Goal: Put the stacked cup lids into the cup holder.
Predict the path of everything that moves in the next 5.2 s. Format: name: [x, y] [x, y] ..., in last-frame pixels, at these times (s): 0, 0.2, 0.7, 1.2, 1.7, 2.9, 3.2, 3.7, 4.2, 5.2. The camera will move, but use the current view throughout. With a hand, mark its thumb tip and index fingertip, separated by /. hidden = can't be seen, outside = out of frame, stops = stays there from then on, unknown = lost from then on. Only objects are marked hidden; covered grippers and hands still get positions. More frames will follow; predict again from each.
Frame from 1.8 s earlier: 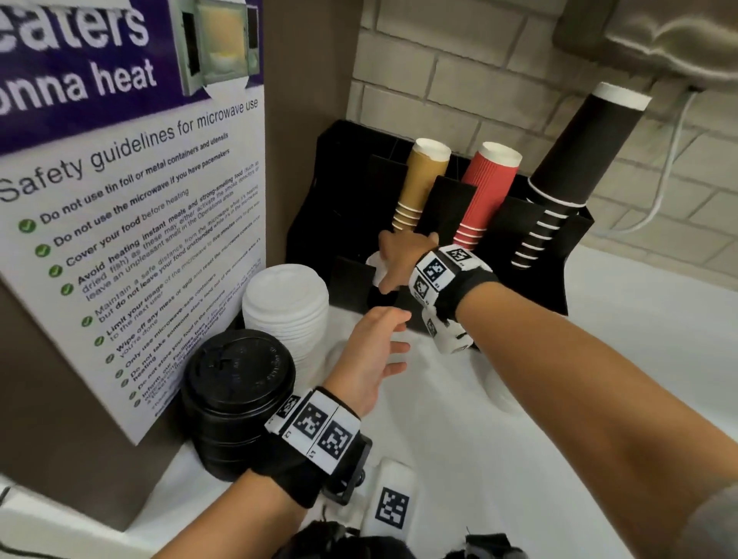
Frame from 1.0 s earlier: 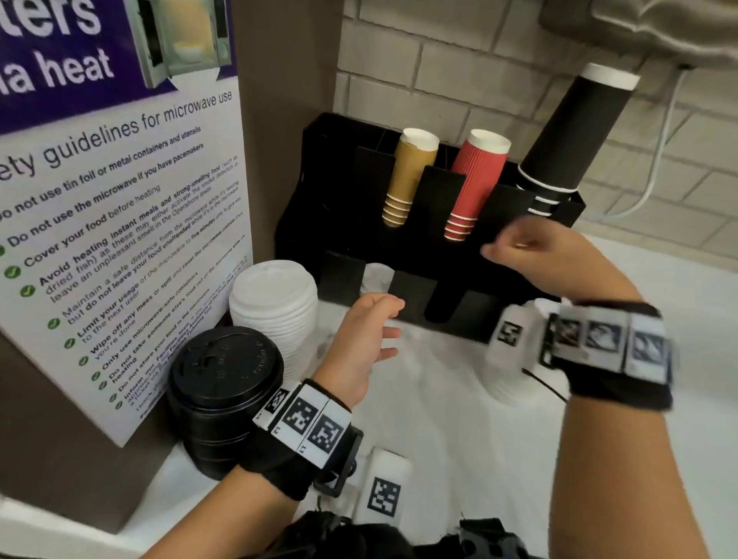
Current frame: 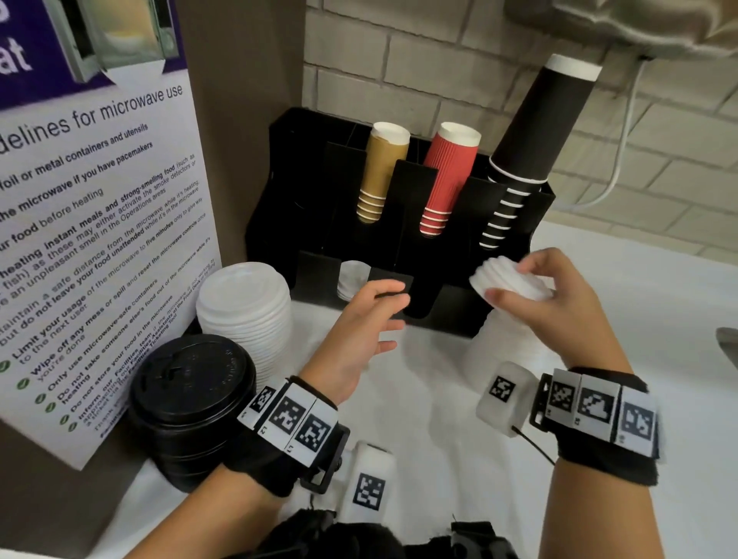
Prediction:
small bunch of white lids: [507, 280] [433, 282] [414, 288] [415, 292] [358, 224] [361, 262] stops
small bunch of white lids: hidden hidden hidden hidden hidden hidden [513, 317] [521, 286] [420, 282] [396, 205]
left hand: [407, 294]/[410, 280] [443, 315]/[412, 245] [432, 316]/[403, 247] [439, 329]/[398, 239] [412, 337]/[405, 329] [409, 331]/[404, 326] [413, 331]/[409, 325] [436, 331]/[423, 299] [435, 316]/[405, 253] [405, 307]/[378, 274]
right hand: [487, 290]/[518, 273] [426, 286]/[437, 275] [432, 276]/[411, 252] [407, 313]/[408, 261] [350, 254]/[363, 207] [482, 271]/[505, 274] [485, 333]/[516, 309] [488, 303]/[520, 279] [411, 280]/[412, 243] [371, 229]/[402, 184]

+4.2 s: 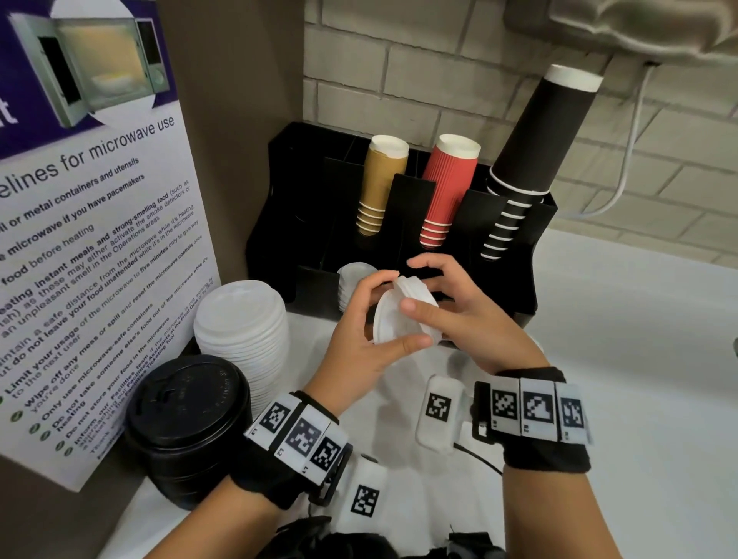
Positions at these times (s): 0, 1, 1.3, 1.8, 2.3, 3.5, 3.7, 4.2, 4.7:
small bunch of white lids: [405, 312] [385, 229] [348, 256] [351, 266] [360, 271] stops
small bunch of white lids: hidden hidden hidden hidden [500, 346] [427, 315] [422, 318] [424, 320] [409, 298]
left hand: [428, 337]/[400, 271] [401, 324]/[374, 291] [412, 348]/[395, 335] [404, 344]/[391, 331] [410, 341]/[401, 330] [433, 356]/[409, 279] [435, 361]/[409, 281] [437, 368]/[411, 279] [424, 345]/[373, 256]
right hand: [403, 301]/[406, 262] [366, 247]/[398, 200] [351, 282]/[355, 237] [344, 279]/[363, 240] [472, 369]/[510, 331] [421, 332]/[415, 273] [418, 341]/[418, 280] [425, 338]/[420, 283] [400, 319]/[402, 262]

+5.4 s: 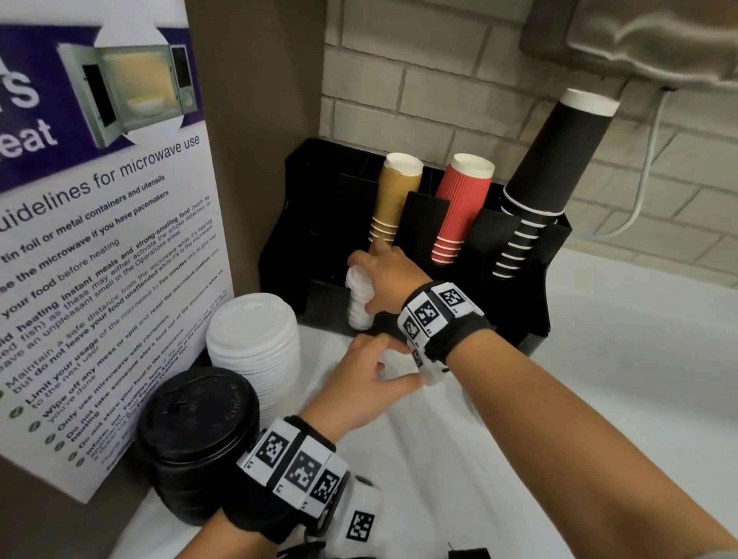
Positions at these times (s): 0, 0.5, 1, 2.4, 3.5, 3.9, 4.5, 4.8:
small bunch of white lids: [359, 282] [376, 277] [376, 277] [376, 277] hidden hidden hidden hidden
small bunch of white lids: hidden hidden [513, 379] [429, 344] [364, 273] [358, 275] [379, 276] [379, 276]
left hand: [425, 376]/[413, 352] [422, 371]/[409, 351] [423, 374]/[414, 356] [443, 386]/[415, 302] [416, 376]/[404, 343] [417, 378]/[401, 342] [416, 371]/[407, 345] [429, 373]/[420, 350]
right hand: [370, 309]/[352, 259] [380, 291]/[398, 240] [492, 394]/[522, 366] [422, 366]/[419, 309] [371, 305]/[358, 247] [362, 296]/[353, 246] [520, 349]/[520, 335] [486, 415]/[518, 376]

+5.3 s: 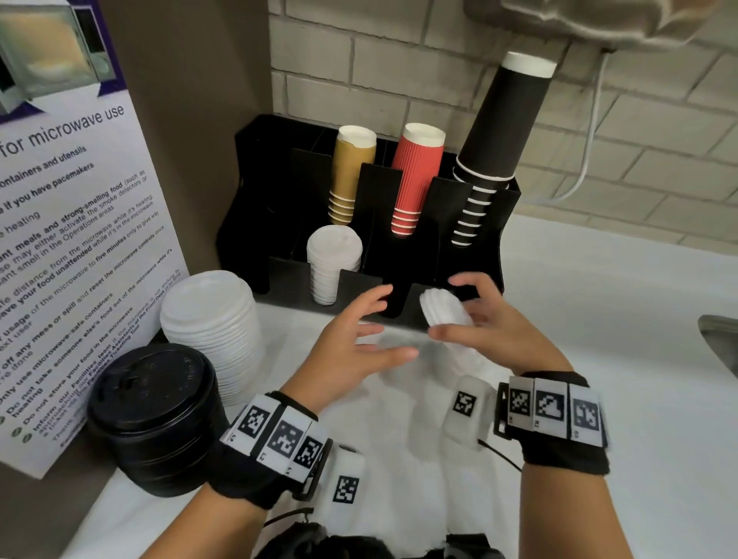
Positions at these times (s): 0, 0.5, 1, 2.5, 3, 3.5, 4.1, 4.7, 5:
small bunch of white lids: [444, 310] [398, 308] [346, 220] [330, 238] [330, 238] [330, 238] [330, 238] hidden hidden
small bunch of white lids: hidden hidden hidden [460, 350] [460, 338] [392, 300] [386, 304] [335, 218] [324, 231]
left hand: [417, 351]/[395, 285] [417, 349]/[392, 270] [391, 333]/[382, 309] [385, 329]/[379, 311] [383, 327]/[379, 306] [406, 342]/[384, 272] [401, 341]/[382, 260] [377, 315]/[372, 300] [372, 313]/[367, 298]
right hand: [427, 331]/[447, 282] [394, 334]/[388, 283] [336, 246]/[337, 203] [445, 367]/[459, 327] [445, 362]/[458, 322] [384, 325]/[379, 276] [384, 321]/[381, 270] [333, 243]/[331, 202] [329, 270]/[324, 218]

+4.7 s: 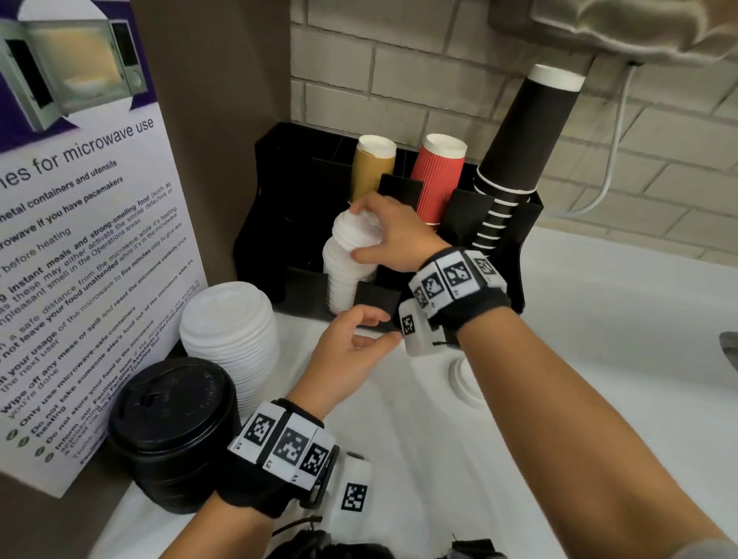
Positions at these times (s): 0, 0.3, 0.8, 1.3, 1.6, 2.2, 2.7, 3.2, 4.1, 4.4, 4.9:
small bunch of white lids: [357, 231] [344, 243] [340, 246] [351, 246] [351, 246] [351, 246] [351, 246] [351, 246] hidden hidden hidden
small bunch of white lids: [466, 380] [466, 380] [466, 380] [466, 380] [467, 383] [427, 350] [425, 343] [404, 320] [336, 243] stops
left hand: [398, 330]/[392, 314] [393, 328]/[388, 312] [392, 324]/[388, 310] [402, 332]/[399, 317] [400, 335]/[398, 320] [435, 387]/[420, 290] [439, 385]/[414, 282] [435, 369]/[393, 264] [406, 363]/[399, 334] [407, 364]/[398, 335] [425, 373]/[418, 353]
right hand: [352, 255]/[351, 213] [347, 281]/[342, 228] [350, 274]/[339, 230] [471, 380]/[476, 343] [459, 412]/[461, 358] [412, 372]/[410, 298] [413, 348]/[408, 290] [387, 344]/[390, 279] [346, 269]/[325, 215] [348, 269]/[329, 216] [340, 242]/[343, 178]

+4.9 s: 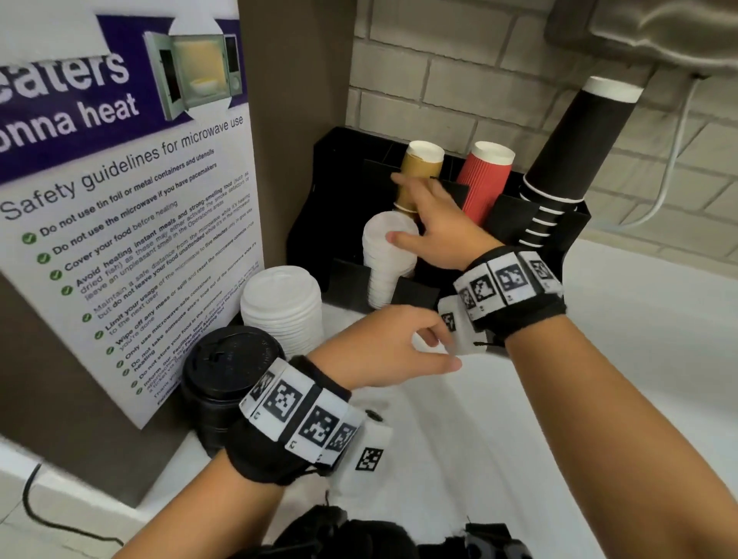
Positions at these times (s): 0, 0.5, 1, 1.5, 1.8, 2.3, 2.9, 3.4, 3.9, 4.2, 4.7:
tall stack of black lids: [226, 383] [226, 383] [260, 418] [339, 413] [378, 404] [374, 332] [359, 327] stops
small bunch of black lids: hidden hidden hidden hidden hidden hidden [363, 293] [388, 241] [395, 242] [397, 240] hidden
left hand: [462, 361]/[455, 344] [315, 329]/[287, 326] [278, 393]/[246, 351] [332, 421]/[342, 367] [384, 420]/[393, 353] [385, 316]/[400, 270] [360, 248]/[363, 229] [402, 285]/[364, 190] [408, 291]/[383, 185] [411, 290]/[380, 184] [373, 246]/[370, 211]
right hand: [387, 236]/[394, 177] [314, 422]/[303, 390] [273, 445]/[269, 393] [337, 454]/[307, 380] [371, 429]/[358, 355] [367, 344]/[381, 283] [355, 330]/[346, 263] [376, 261]/[380, 201] [397, 256]/[389, 198] [395, 266]/[396, 202] [442, 302]/[461, 252]

